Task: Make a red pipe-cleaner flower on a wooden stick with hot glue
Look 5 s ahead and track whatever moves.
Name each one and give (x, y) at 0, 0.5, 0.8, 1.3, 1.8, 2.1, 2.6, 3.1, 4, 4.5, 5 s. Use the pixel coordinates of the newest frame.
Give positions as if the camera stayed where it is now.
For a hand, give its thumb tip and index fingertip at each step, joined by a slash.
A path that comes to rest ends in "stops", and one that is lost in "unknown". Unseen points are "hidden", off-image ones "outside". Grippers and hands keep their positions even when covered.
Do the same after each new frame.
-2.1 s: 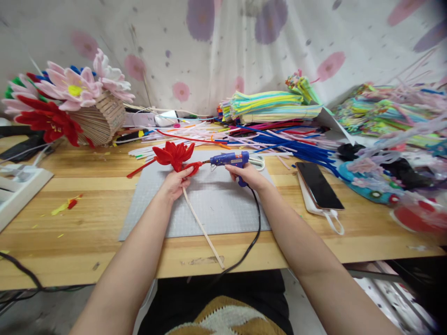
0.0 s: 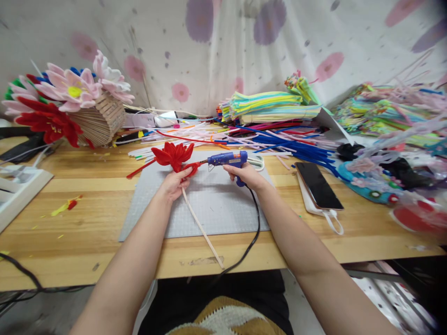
red pipe-cleaner flower on wooden stick: (174, 156) (174, 156) (174, 156) (174, 157) (174, 157) (175, 157) (174, 157) (173, 157) (165, 155) (157, 157) (168, 152)
red pipe-cleaner petal: (192, 168) (192, 169) (192, 168) (192, 168) (192, 169) (193, 169) (192, 169) (192, 169) (185, 164) (182, 163) (191, 155)
left hand: (160, 167)/(162, 164) (161, 168)/(162, 164) (161, 167)/(162, 164) (160, 167)/(162, 164) (162, 168)/(162, 165) (162, 168)/(163, 165) (161, 168)/(163, 164) (160, 168)/(163, 164) (152, 162)/(153, 159) (149, 157)/(149, 156) (150, 156)/(150, 160)
right hand: (192, 164)/(202, 173) (192, 165)/(202, 174) (193, 165)/(203, 174) (193, 165)/(203, 173) (190, 167)/(198, 173) (192, 165)/(199, 173) (193, 166)/(201, 174) (193, 166)/(202, 174) (196, 161)/(200, 159) (175, 177)/(179, 173) (159, 156)/(161, 158)

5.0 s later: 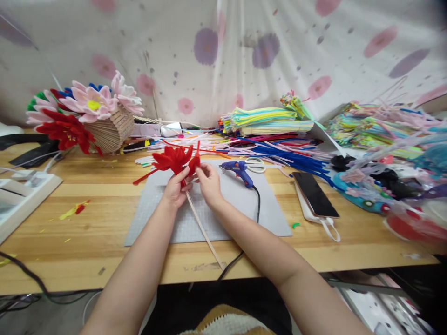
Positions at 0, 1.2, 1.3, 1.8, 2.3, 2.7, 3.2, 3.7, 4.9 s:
red pipe-cleaner flower on wooden stick: (173, 161) (179, 161) (179, 161) (179, 161) (179, 160) (181, 161) (186, 163) (189, 168) (191, 177)
left hand: (157, 164)/(156, 167) (146, 165)/(158, 164) (146, 165)/(159, 165) (147, 166)/(157, 165) (149, 161)/(160, 171) (157, 163)/(156, 176) (157, 169)/(156, 173) (157, 178)/(155, 183) (153, 184)/(149, 183)
right hand: (165, 164)/(166, 166) (172, 163)/(174, 166) (167, 160)/(168, 162) (156, 159)/(156, 159) (158, 161)/(155, 160) (157, 163)/(157, 162) (164, 182)/(174, 143) (168, 186)/(169, 159) (158, 193)/(158, 181)

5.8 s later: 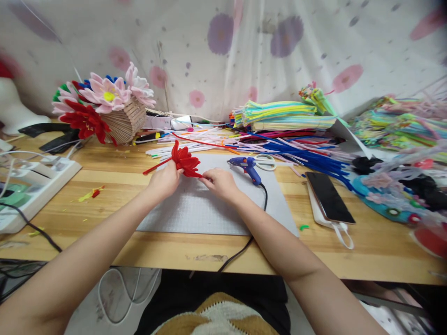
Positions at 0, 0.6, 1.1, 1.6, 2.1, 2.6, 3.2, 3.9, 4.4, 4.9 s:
red pipe-cleaner flower on wooden stick: (185, 161) (194, 166) (188, 161) (195, 163) (200, 163) (208, 154) (189, 154) (201, 168) (198, 139) (204, 136)
left hand: (149, 168)/(142, 167) (157, 173)/(151, 170) (152, 166)/(148, 166) unknown
right hand: (168, 177)/(170, 178) (179, 173)/(178, 176) (177, 167)/(178, 167) (163, 172)/(171, 153) (169, 174)/(168, 148) (176, 163)/(177, 136) (190, 162)/(199, 148) (188, 168)/(186, 164) (183, 155)/(183, 156) (179, 158)/(179, 160)

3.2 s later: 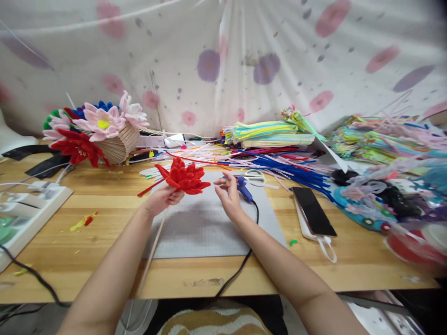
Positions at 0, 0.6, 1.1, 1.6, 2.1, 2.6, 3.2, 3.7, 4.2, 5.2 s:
red pipe-cleaner flower on wooden stick: (182, 178) (194, 190) (190, 166) (196, 162) (187, 155) (196, 159) (231, 173) (309, 131) (382, 150) (237, 142)
left hand: (149, 185)/(145, 191) (162, 197)/(162, 193) (166, 173)/(163, 179) (177, 163)/(174, 172) (162, 151)/(161, 164) (170, 158)/(163, 170) (167, 191)/(166, 198) (179, 183)/(177, 192) (165, 187)/(162, 191) (188, 157)/(192, 170)
right hand: (184, 186)/(191, 172) (182, 189)/(180, 185) (177, 180)/(176, 179) (174, 182)/(174, 183) (172, 195)/(174, 205) (177, 184)/(176, 178) (180, 164)/(183, 171) (246, 117)/(247, 142) (310, 131)/(310, 150) (185, 130)/(192, 147)

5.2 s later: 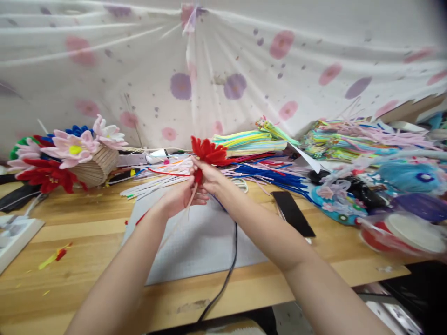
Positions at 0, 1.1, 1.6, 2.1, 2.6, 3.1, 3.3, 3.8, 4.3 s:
red pipe-cleaner flower on wooden stick: (208, 154) (192, 179) (283, 150) (410, 112) (357, 120) (236, 126) (190, 170) (190, 181) (192, 180)
left hand: (165, 172)/(169, 184) (143, 208)/(142, 216) (138, 205)/(136, 205) (135, 207)/(132, 208) (139, 202)/(136, 203) (132, 185)/(130, 185) (133, 187)/(136, 189) (151, 204)/(151, 213) (150, 204)/(147, 213)
right hand: (159, 147)/(168, 162) (139, 183)/(153, 193) (230, 134)/(229, 156) (350, 138)/(340, 148) (302, 149)/(276, 162) (184, 125)/(196, 139) (138, 176)/(154, 182) (137, 189)/(148, 193) (138, 185)/(154, 195)

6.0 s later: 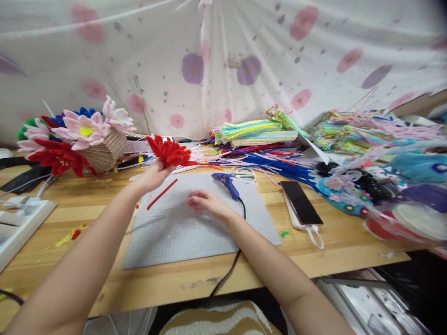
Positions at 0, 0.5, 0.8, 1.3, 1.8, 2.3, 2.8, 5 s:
red pipe-cleaner flower on wooden stick: (168, 154) (177, 174) (174, 175) (173, 175) (171, 176) (168, 171) (168, 175) (154, 197)
left hand: (145, 163)/(141, 161) (145, 184)/(149, 180) (143, 184)/(149, 175) unknown
right hand: (159, 196)/(158, 195) (164, 180)/(168, 189) (167, 177)/(169, 186) (164, 173)/(164, 186) (157, 178)/(159, 185) (163, 169)/(163, 184) (159, 175)/(162, 187) (166, 190)/(165, 190)

